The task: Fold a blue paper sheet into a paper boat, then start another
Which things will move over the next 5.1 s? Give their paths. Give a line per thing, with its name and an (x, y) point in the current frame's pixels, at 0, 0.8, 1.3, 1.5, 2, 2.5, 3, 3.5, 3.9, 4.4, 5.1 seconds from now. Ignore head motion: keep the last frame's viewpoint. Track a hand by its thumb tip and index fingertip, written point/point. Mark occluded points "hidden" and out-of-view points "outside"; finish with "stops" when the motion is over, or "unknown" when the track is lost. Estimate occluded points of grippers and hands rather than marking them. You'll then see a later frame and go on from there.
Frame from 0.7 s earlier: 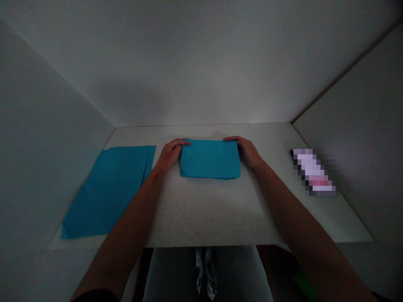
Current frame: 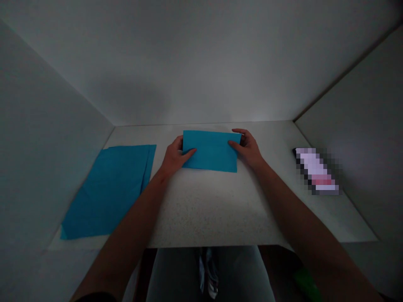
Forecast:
left hand: (196, 150)/(190, 138) (194, 147)/(192, 149) (194, 145)/(192, 143) (194, 145)/(192, 142) (192, 141)/(189, 137) (193, 156)/(199, 156) (200, 157)/(205, 150) (208, 163)/(208, 155) (210, 167)/(213, 159) (211, 171)/(213, 159) (205, 158)/(204, 140)
right hand: (228, 142)/(232, 132) (224, 145)/(225, 140) (227, 142)/(226, 139) (230, 140)/(230, 134) (234, 137)/(234, 129) (231, 150)/(231, 149) (221, 157)/(219, 153) (215, 162)/(215, 150) (218, 155)/(223, 143) (219, 155)/(223, 143) (219, 159)/(216, 147)

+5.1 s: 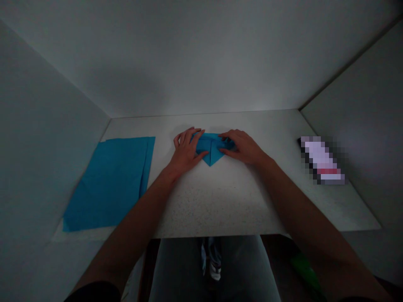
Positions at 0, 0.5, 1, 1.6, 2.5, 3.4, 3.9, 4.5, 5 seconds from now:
blue paper sheet: (212, 147) (212, 148) (211, 147) (211, 148) (222, 142) (211, 132) (211, 125) (211, 126) (214, 122)
left hand: (206, 150)/(205, 131) (208, 155)/(206, 138) (203, 149)/(202, 147) (198, 149)/(190, 143) (204, 150)/(205, 139) (194, 137)/(192, 133) (193, 138)/(192, 125) (190, 131)/(185, 138) (193, 132)/(181, 125)
right hand: (220, 150)/(217, 138) (221, 147)/(217, 137) (221, 151)/(221, 150) (221, 152)/(225, 142) (237, 125)/(237, 126) (232, 130)/(234, 128) (234, 136)/(232, 125) (234, 128)/(243, 131) (236, 128)/(241, 121)

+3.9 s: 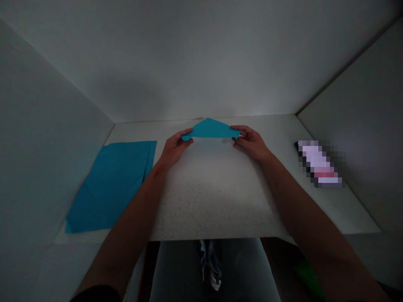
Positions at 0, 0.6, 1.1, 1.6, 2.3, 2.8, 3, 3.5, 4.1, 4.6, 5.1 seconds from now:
blue paper sheet: (210, 129) (210, 130) (213, 127) (213, 126) (212, 131) (212, 131) (212, 132) (212, 132) (214, 141) (212, 148) (207, 151)
left hand: (193, 142)/(192, 129) (190, 135)/(185, 142) (192, 136)/(182, 130) (194, 139)/(189, 135) (198, 145)/(193, 139) (194, 142)/(192, 136) (194, 142)/(192, 136) (193, 143)/(191, 139) (198, 153)/(199, 137) (211, 159)/(207, 146) (202, 150)/(199, 146)
right hand: (232, 140)/(230, 129) (232, 133)/(241, 135) (234, 132)/(239, 125) (232, 134)/(235, 128) (232, 132)/(232, 129) (231, 134)/(232, 130) (232, 133)/(233, 130) (230, 136)/(232, 129) (228, 140)/(228, 128) (220, 147)/(217, 130) (211, 158)/(212, 131)

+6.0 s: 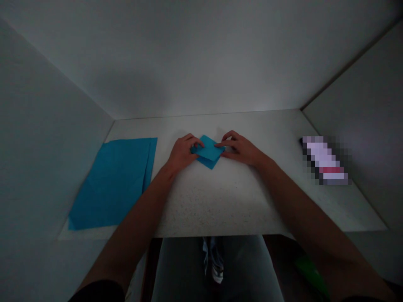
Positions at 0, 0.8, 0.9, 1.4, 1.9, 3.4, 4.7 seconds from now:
blue paper sheet: (209, 152) (212, 154) (212, 154) (216, 143) (212, 138) (210, 143) (209, 149)
left hand: (197, 153)/(203, 148) (201, 150)/(202, 142) (201, 150)/(202, 143) (203, 142)/(202, 132) (205, 145)/(202, 135) (201, 144)/(205, 132) (207, 140)/(203, 145)
right hand: (220, 155)/(215, 148) (222, 151)/(227, 147) (221, 153)/(226, 149) (226, 139)/(229, 134) (223, 144)/(222, 134) (220, 143)/(216, 134) (215, 147)/(219, 148)

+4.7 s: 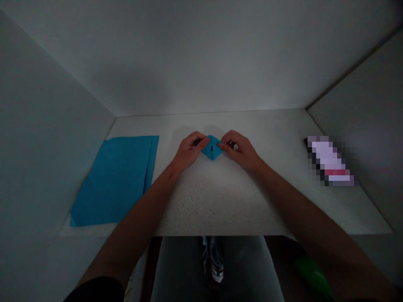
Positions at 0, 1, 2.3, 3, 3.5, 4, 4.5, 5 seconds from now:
blue paper sheet: (212, 148) (210, 134) (200, 139) (232, 112) (287, 117) (277, 111) stops
blue paper sheet: (115, 177) (115, 177) (115, 177) (115, 177) (115, 177) (115, 177) (115, 177) (123, 185)
left hand: (210, 139)/(206, 144) (209, 138)/(206, 138) (168, 118)/(181, 127) (167, 116)/(186, 122) (172, 118)/(190, 125) (187, 122)/(193, 125) (133, 216)/(127, 187) (113, 234)/(123, 222)
right hand: (218, 145)/(221, 147) (227, 136)/(231, 136) (223, 145)/(218, 137) (242, 138)/(236, 138) (258, 125)/(266, 122) (244, 132)/(242, 130) (239, 134)/(235, 133) (238, 134)/(235, 133)

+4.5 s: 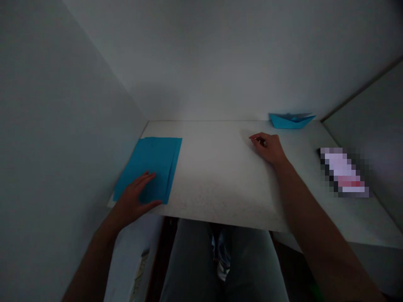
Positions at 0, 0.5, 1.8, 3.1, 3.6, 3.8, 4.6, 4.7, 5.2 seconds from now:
blue paper sheet: (150, 168) (152, 174) (232, 153) (230, 143) (228, 155) (229, 156) (230, 155) (230, 155) (226, 146)
left hand: (160, 198)/(156, 175) (144, 210)/(150, 203) (252, 108)/(248, 110) (209, 136)/(208, 135) (209, 139)/(213, 137) (227, 154)/(227, 142) (224, 156)/(222, 141) (226, 157)/(225, 143) (218, 134)/(228, 139)
right hand: (252, 140)/(249, 139) (252, 140)/(249, 139) (267, 136)/(252, 139) (252, 139)/(249, 136) (253, 139)/(247, 139) (233, 151)/(227, 141) (238, 151)/(245, 142) (238, 150)/(244, 142) (241, 144)/(233, 126)

